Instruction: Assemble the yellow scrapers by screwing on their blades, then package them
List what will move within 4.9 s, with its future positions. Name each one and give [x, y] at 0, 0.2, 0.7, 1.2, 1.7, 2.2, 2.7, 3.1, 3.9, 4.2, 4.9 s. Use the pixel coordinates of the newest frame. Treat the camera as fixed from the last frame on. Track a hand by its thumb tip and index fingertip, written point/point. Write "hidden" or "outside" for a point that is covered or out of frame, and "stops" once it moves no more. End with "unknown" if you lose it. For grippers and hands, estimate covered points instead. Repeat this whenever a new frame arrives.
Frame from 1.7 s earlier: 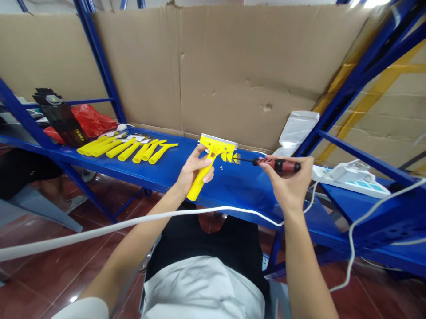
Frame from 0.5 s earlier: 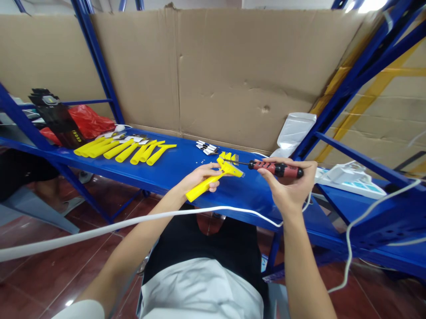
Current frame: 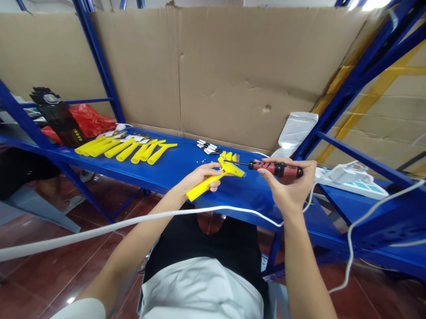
red and black screwdriver: [274, 168] [274, 168] [274, 168] [275, 169] [276, 169] [276, 170] [280, 170] [284, 172] [285, 175] [284, 175] [275, 181]
left hand: [225, 173]/[224, 167] [224, 173]/[222, 167] [224, 173]/[221, 167] [223, 172]/[223, 166] [224, 172]/[224, 166] [224, 173]/[224, 166] [229, 175]/[225, 168] [228, 178]/[227, 170] [230, 177]/[227, 170] stops
right hand: [254, 171]/[289, 168] [254, 171]/[289, 167] [254, 172]/[288, 167] [254, 172]/[289, 168] [255, 171]/[290, 167] [257, 170]/[290, 167] [259, 171]/[294, 167] [260, 173]/[295, 164] [259, 178]/[298, 172] [257, 179]/[295, 172] [256, 188]/[279, 176]

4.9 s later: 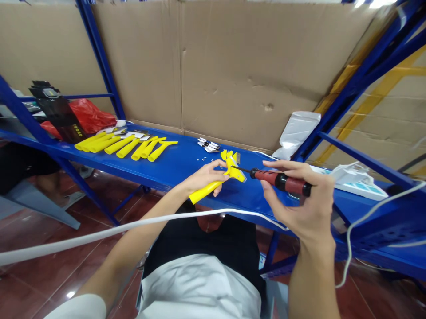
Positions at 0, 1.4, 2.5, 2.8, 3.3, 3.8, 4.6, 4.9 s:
red and black screwdriver: [277, 180] [273, 170] [278, 169] [278, 169] [277, 170] [276, 172] [278, 178] [278, 174]
right hand: [257, 186]/[281, 175] [253, 177]/[286, 154] [259, 175]/[291, 152] [257, 177]/[289, 151] [257, 175]/[288, 159] [258, 176]/[286, 158] [250, 178]/[288, 164] [257, 177]/[284, 164]

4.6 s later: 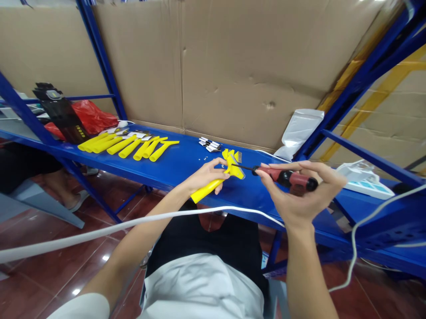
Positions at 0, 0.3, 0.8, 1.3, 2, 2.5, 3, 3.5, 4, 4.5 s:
yellow scraper: [218, 181] [218, 180] [218, 179] [217, 179] [217, 179] [216, 180] [216, 179] [216, 167] stops
red and black screwdriver: [281, 176] [281, 173] [280, 171] [278, 168] [275, 170] [275, 171] [276, 173] [284, 168] [301, 166] [302, 165]
left hand: [234, 176]/[227, 167] [233, 175]/[226, 166] [233, 173]/[226, 165] [233, 175]/[226, 166] [233, 175]/[226, 166] [232, 174]/[225, 165] [231, 173]/[224, 164] [227, 163]/[220, 154] [220, 169]/[224, 149] [222, 170]/[224, 152]
right hand: [252, 176]/[291, 163] [259, 176]/[287, 163] [259, 178]/[288, 161] [257, 176]/[290, 158] [260, 176]/[283, 162] [255, 177]/[282, 165] [257, 177]/[274, 170] [277, 170]/[285, 174] [294, 171]/[307, 180] [297, 170]/[311, 179]

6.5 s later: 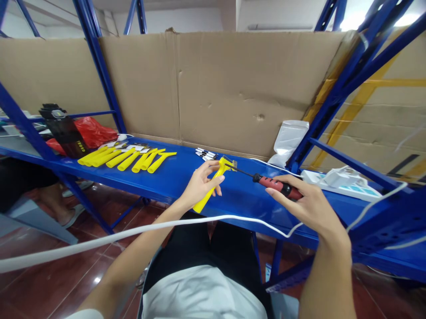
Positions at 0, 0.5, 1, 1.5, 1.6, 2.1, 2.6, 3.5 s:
yellow scraper: [214, 181] [212, 180] [213, 181] [213, 181] [213, 180] [213, 181] [213, 181] [209, 171]
red and black screwdriver: [273, 184] [271, 183] [270, 184] [270, 184] [270, 182] [270, 183] [270, 183] [294, 171]
left hand: [228, 176]/[221, 166] [227, 175]/[220, 166] [227, 175]/[220, 166] [227, 174]/[220, 166] [227, 174]/[220, 166] [227, 174]/[220, 167] [227, 174]/[220, 167] [214, 167]/[206, 155]
right hand: [267, 188]/[268, 183] [265, 188]/[266, 181] [265, 188]/[266, 181] [265, 187]/[265, 182] [265, 187]/[265, 182] [265, 187]/[266, 182] [265, 187]/[265, 181] [290, 176]/[301, 186]

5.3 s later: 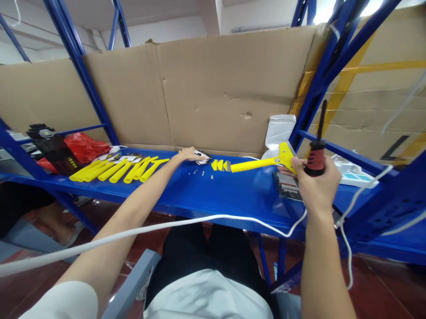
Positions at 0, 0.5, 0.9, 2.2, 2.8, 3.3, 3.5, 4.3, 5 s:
yellow scraper: [268, 162] [268, 163] [269, 161] [265, 160] [263, 160] [256, 160] [261, 160] [267, 165] [235, 174]
red and black screwdriver: [317, 151] [316, 153] [322, 151] [332, 155] [336, 164] [314, 160] [327, 157] [345, 156] [292, 155]
black and white cardboard sleeve: [201, 156] [201, 157] [207, 134] [224, 163] [223, 162] [225, 165] [231, 164] [246, 169] [231, 180]
left hand: [208, 159]/[195, 152] [207, 159]/[195, 150] [208, 155]/[196, 125] [221, 183]/[215, 148] [219, 182]/[207, 145] [221, 184]/[214, 148] [226, 185]/[221, 148] [254, 184]/[240, 152] [232, 185]/[234, 203]
right hand: [290, 158]/[304, 165] [292, 160]/[305, 164] [294, 158]/[308, 165] [293, 157]/[301, 164] [298, 158]/[305, 166] [285, 158]/[294, 167] [290, 157]/[301, 164] [293, 160]/[315, 169] [258, 168]/[276, 171]

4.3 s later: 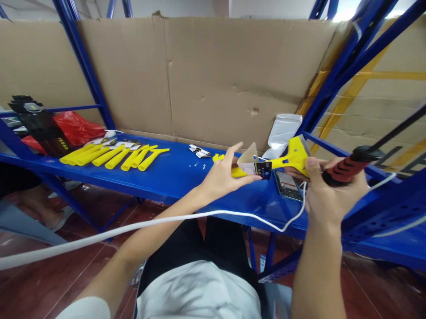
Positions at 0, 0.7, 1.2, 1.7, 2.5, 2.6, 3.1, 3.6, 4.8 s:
yellow scraper: [276, 163] [243, 169] [223, 166] [223, 173] [230, 171] [230, 171] [233, 176] [235, 174] [193, 170]
red and black screwdriver: [359, 159] [305, 154] [272, 162] [252, 167] [272, 161] [272, 161] [277, 158] [273, 160] [289, 158]
black and white cardboard sleeve: [254, 165] [239, 175] [224, 161] [225, 163] [241, 157] [241, 157] [244, 157] [244, 161] [197, 141]
left hand: [262, 181]/[249, 148] [241, 180]/[239, 198] [225, 166]/[228, 183] [228, 168]/[228, 182] [234, 173]/[234, 172] [235, 174]/[235, 172] [238, 181]/[236, 179] [241, 189]/[230, 166] [197, 143]/[197, 168]
right hand: [305, 160]/[324, 170] [269, 164]/[285, 169] [251, 171]/[254, 169] [240, 174]/[243, 171] [249, 167]/[260, 168] [249, 167]/[260, 168] [253, 164]/[263, 166] [257, 163]/[264, 166] [259, 162]/[262, 161]

